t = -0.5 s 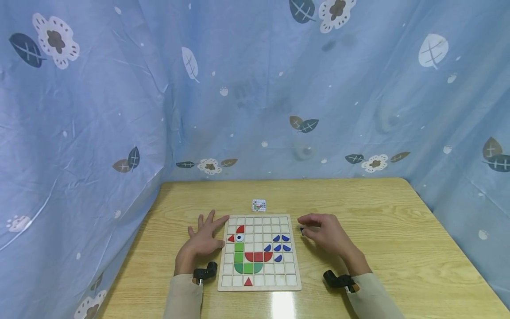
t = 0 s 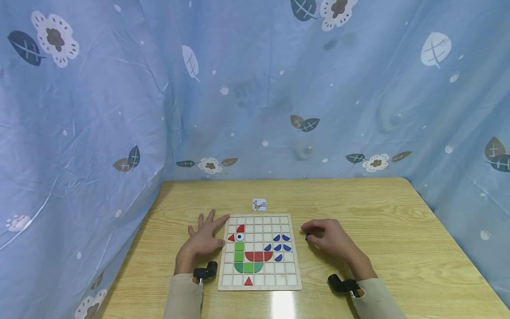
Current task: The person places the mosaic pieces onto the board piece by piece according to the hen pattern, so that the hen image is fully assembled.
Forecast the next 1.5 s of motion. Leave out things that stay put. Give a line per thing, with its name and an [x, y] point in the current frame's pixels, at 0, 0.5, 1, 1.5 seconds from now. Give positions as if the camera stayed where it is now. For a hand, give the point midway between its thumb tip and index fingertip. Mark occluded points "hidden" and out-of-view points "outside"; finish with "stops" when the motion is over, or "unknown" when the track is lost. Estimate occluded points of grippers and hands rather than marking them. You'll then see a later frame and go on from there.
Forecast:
blue semicircle mosaic piece: [308, 237] [309, 242] [299, 246] [288, 255]
right hand: [307, 236] [309, 242] [299, 248] [286, 258]

